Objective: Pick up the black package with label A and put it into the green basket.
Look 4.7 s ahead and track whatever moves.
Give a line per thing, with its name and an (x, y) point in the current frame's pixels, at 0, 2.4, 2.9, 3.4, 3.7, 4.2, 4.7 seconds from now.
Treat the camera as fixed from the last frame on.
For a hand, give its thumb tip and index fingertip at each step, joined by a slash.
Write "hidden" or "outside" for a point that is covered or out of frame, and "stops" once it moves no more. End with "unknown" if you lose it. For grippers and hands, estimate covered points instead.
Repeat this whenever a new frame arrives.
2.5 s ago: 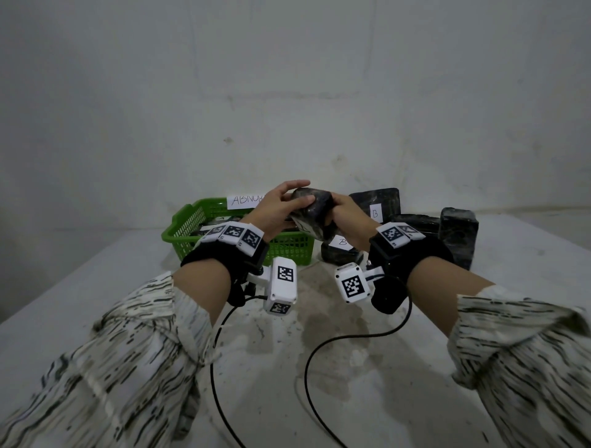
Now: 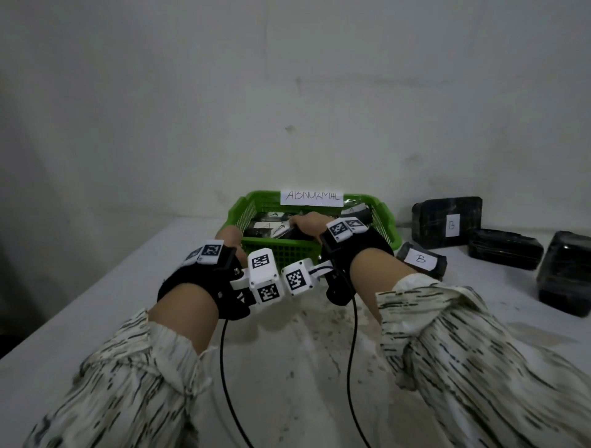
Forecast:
small black wrapped package with label A: (300, 229) (328, 223) (328, 223) (328, 223) hidden hidden hidden
long black wrapped package with label A: (505, 248) (529, 241) (474, 258) (465, 250) (446, 234) (405, 239) (386, 221)
right hand: (291, 217)/(295, 233) (479, 249)/(490, 241) (484, 240)/(488, 242) (450, 226)/(459, 231) (444, 206)/(440, 206) (408, 200)/(401, 202) (386, 209)/(387, 190)

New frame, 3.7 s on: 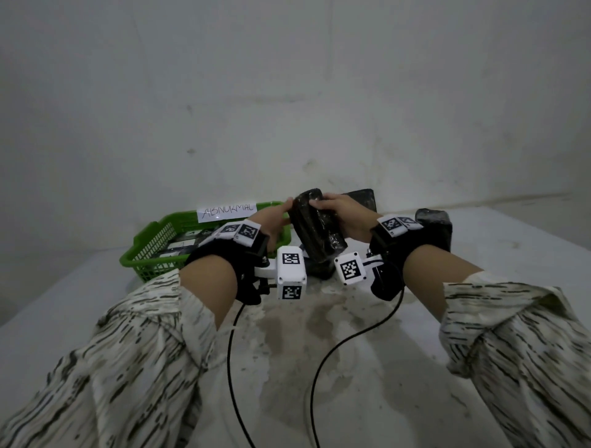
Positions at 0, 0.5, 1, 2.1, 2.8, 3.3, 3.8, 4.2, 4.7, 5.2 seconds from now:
long black wrapped package with label A: (317, 226) (270, 241) (249, 228) (240, 223) (233, 246) (239, 245) (244, 234) (239, 235) (237, 234) (243, 243)
left hand: (293, 198)/(298, 211) (271, 208)/(276, 203) (249, 203)/(253, 198) (237, 208)/(247, 209) (245, 213)/(256, 214) (247, 214)/(253, 212) (251, 215)/(258, 211) (244, 219)/(249, 212) (241, 215)/(247, 210) (236, 203)/(251, 212)
right hand: (309, 203)/(307, 204) (276, 203)/(278, 205) (256, 214)/(262, 197) (255, 206)/(253, 197) (248, 206)/(248, 222) (250, 216)/(252, 217) (255, 224)/(251, 212) (251, 222)/(245, 214) (247, 232)/(239, 217) (262, 212)/(263, 207)

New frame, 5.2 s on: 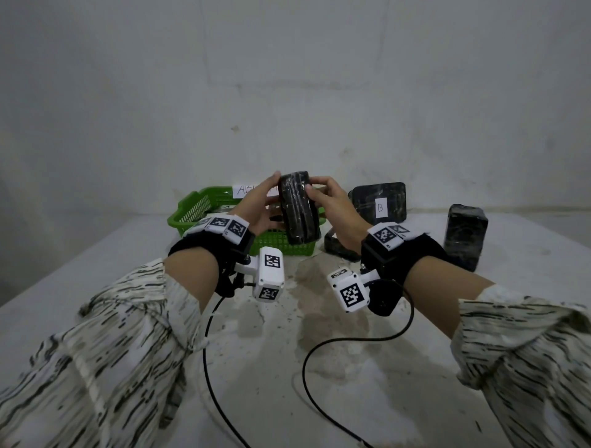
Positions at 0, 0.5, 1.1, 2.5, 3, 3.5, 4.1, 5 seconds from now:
long black wrapped package with label A: (299, 208) (306, 209) (297, 207) (304, 208) (296, 205) (287, 207) (288, 202) (310, 208)
left hand: (284, 176)/(296, 187) (298, 189)/(296, 185) (287, 192)/(289, 190) (300, 182)/(305, 184) (286, 183)/(291, 185) (270, 187)/(276, 201) (270, 183)/(282, 195) (314, 187)/(313, 177)
right hand: (307, 188)/(306, 184) (306, 182)/(314, 185) (291, 206)/(293, 186) (298, 195)/(296, 184) (288, 218)/(287, 191) (295, 201)/(290, 193) (298, 235)/(296, 193) (311, 240)/(316, 204)

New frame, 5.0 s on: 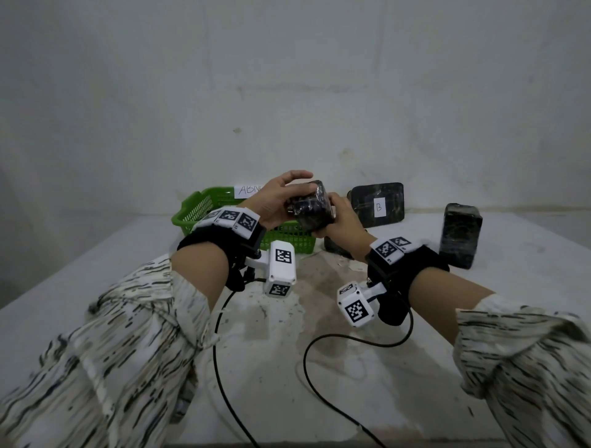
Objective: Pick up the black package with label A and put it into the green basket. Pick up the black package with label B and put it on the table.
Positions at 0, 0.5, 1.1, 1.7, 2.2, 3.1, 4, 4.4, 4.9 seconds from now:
long black wrapped package with label A: (310, 206) (312, 200) (263, 203) (256, 219) (288, 214) stops
small black wrapped package with label B: (337, 248) (337, 248) (337, 248) (337, 248) (337, 248) (351, 209) (292, 241) stops
left hand: (314, 186)/(313, 176) (297, 192)/(299, 180) (238, 205)/(239, 211) (227, 219)/(211, 221) (260, 212)/(249, 215) (311, 214)/(300, 218) (290, 221)/(298, 225) (290, 229)/(295, 226) (287, 236)/(289, 226)
right hand: (311, 238)/(316, 202) (323, 230)/(324, 195) (276, 194)/(285, 186) (276, 216)/(281, 225) (316, 206)/(326, 198) (342, 207)/(352, 206) (302, 218)/(297, 230) (303, 231)/(301, 231) (294, 243)/(299, 232)

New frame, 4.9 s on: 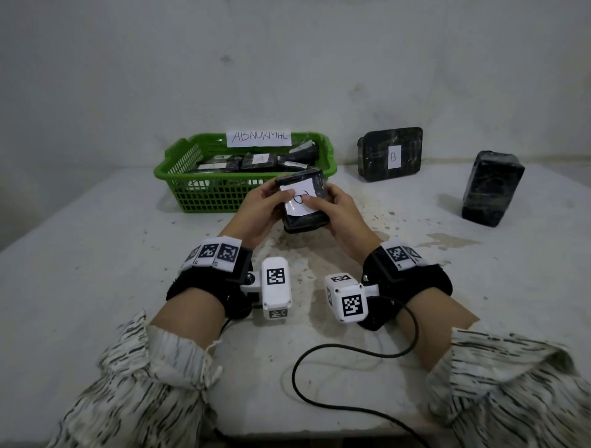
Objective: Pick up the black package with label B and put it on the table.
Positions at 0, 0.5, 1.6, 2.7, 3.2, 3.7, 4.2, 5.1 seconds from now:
small black wrapped package with label B: (302, 200) (304, 193) (306, 203) (304, 190) (301, 198) (297, 197) (288, 191) (301, 200)
left hand: (293, 192)/(295, 180) (293, 193)/(293, 178) (290, 182)/(290, 179) (292, 196)/(283, 170) (286, 200)/(286, 179) (282, 198)/(284, 179) (274, 195)/(274, 183) (291, 183)/(285, 181)
right hand: (302, 200)/(307, 187) (314, 195)/(309, 181) (316, 180)/(307, 179) (300, 203)/(316, 177) (317, 180)/(308, 173) (308, 188)/(304, 177) (299, 202)/(315, 166) (313, 198)/(296, 199)

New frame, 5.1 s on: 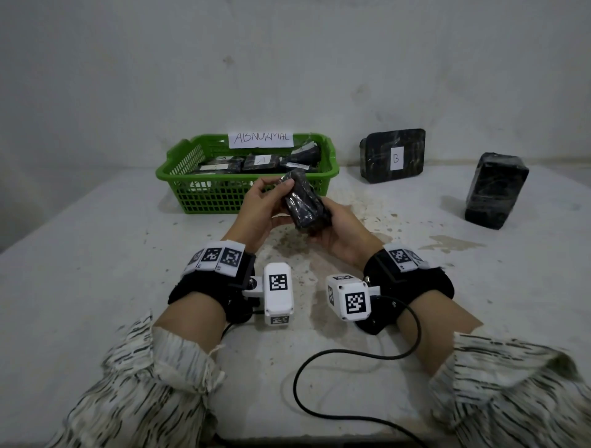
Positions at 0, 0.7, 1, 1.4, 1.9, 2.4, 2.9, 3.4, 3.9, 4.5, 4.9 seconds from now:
small black wrapped package with label B: (303, 201) (299, 199) (299, 199) (293, 199) (285, 191) (310, 201) (301, 201) (302, 197) (303, 194) (278, 208) (217, 219)
left hand: (292, 185)/(287, 182) (284, 183)/(290, 194) (281, 183)/(291, 194) (274, 184)/(288, 193) (261, 182)/(274, 191) (283, 182)/(282, 205) (277, 178)/(288, 190) (288, 190)/(293, 188) (286, 188)/(282, 181) (251, 190)/(258, 189) (199, 199)/(212, 203)
right hand: (315, 199)/(298, 200) (304, 190)/(294, 198) (300, 199)/(294, 201) (298, 205)/(292, 198) (300, 203)/(295, 195) (339, 182)/(330, 187) (313, 187)/(306, 188) (305, 197)/(307, 186) (324, 178)/(313, 185) (298, 200)/(294, 202) (235, 214)/(236, 215)

